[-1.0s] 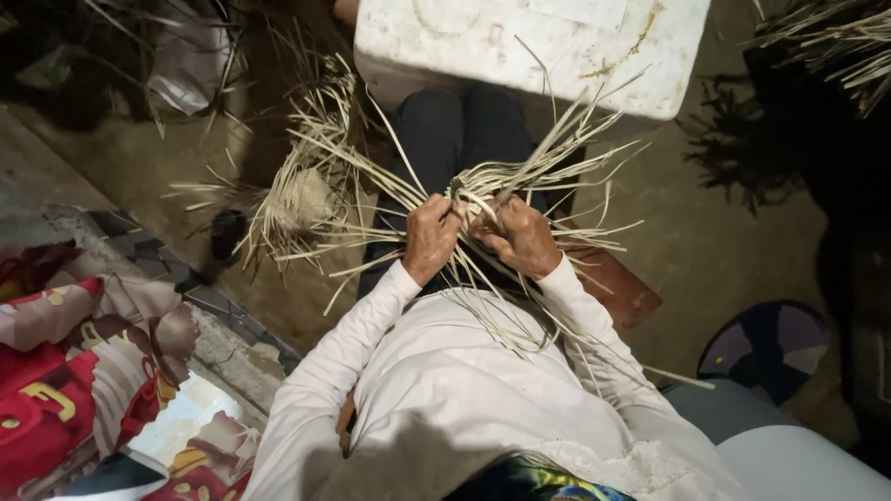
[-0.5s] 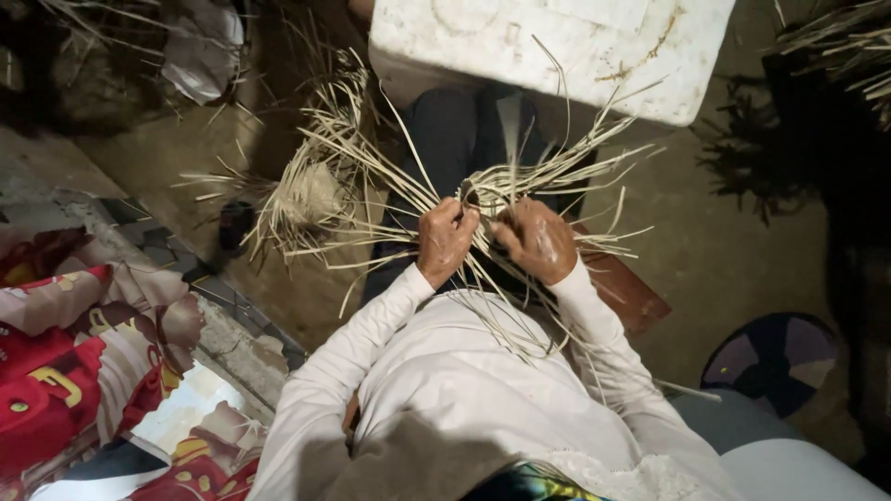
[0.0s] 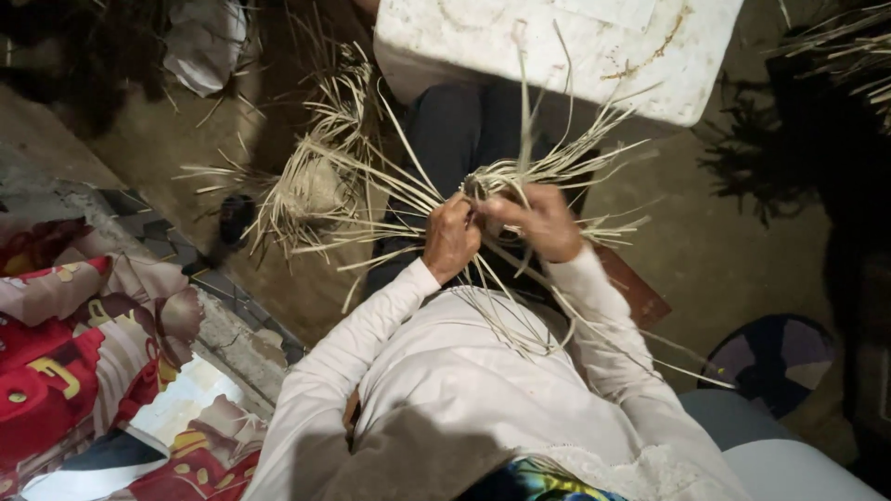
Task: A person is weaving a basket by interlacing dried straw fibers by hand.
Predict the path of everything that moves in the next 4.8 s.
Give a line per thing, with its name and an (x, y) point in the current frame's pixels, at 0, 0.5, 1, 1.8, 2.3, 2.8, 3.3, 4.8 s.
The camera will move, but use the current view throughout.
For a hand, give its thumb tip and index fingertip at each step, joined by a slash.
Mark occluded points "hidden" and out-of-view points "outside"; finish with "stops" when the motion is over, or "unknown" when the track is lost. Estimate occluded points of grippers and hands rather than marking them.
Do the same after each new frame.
left hand: (479, 212)/(477, 220) (484, 199)/(473, 218) (482, 196)/(475, 216) (482, 199)/(477, 210) (481, 200)/(475, 216) (480, 202)/(475, 210) (483, 206)/(476, 212) (478, 220)/(467, 190)
right hand: (488, 210)/(499, 227) (522, 209)/(512, 188) (503, 195)/(501, 192) (507, 202)/(507, 201) (498, 215)/(503, 215) (540, 290)/(539, 292) (499, 194)/(500, 194) (527, 248)/(489, 244)

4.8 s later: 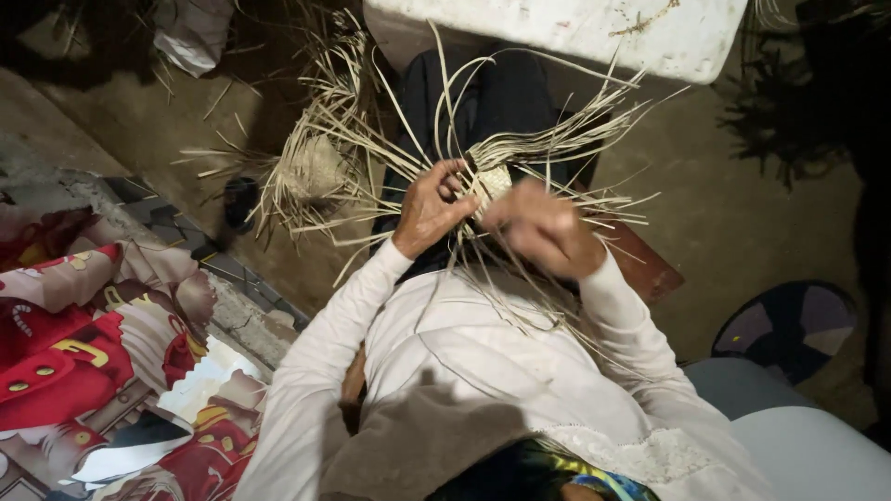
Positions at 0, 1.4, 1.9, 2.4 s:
left hand: (476, 201)/(464, 169) (429, 140)/(496, 151) (489, 176)/(487, 177) (488, 181)/(492, 170)
right hand: (522, 232)/(484, 228) (515, 195)/(511, 192) (516, 194)/(512, 192) (515, 200)/(510, 199)

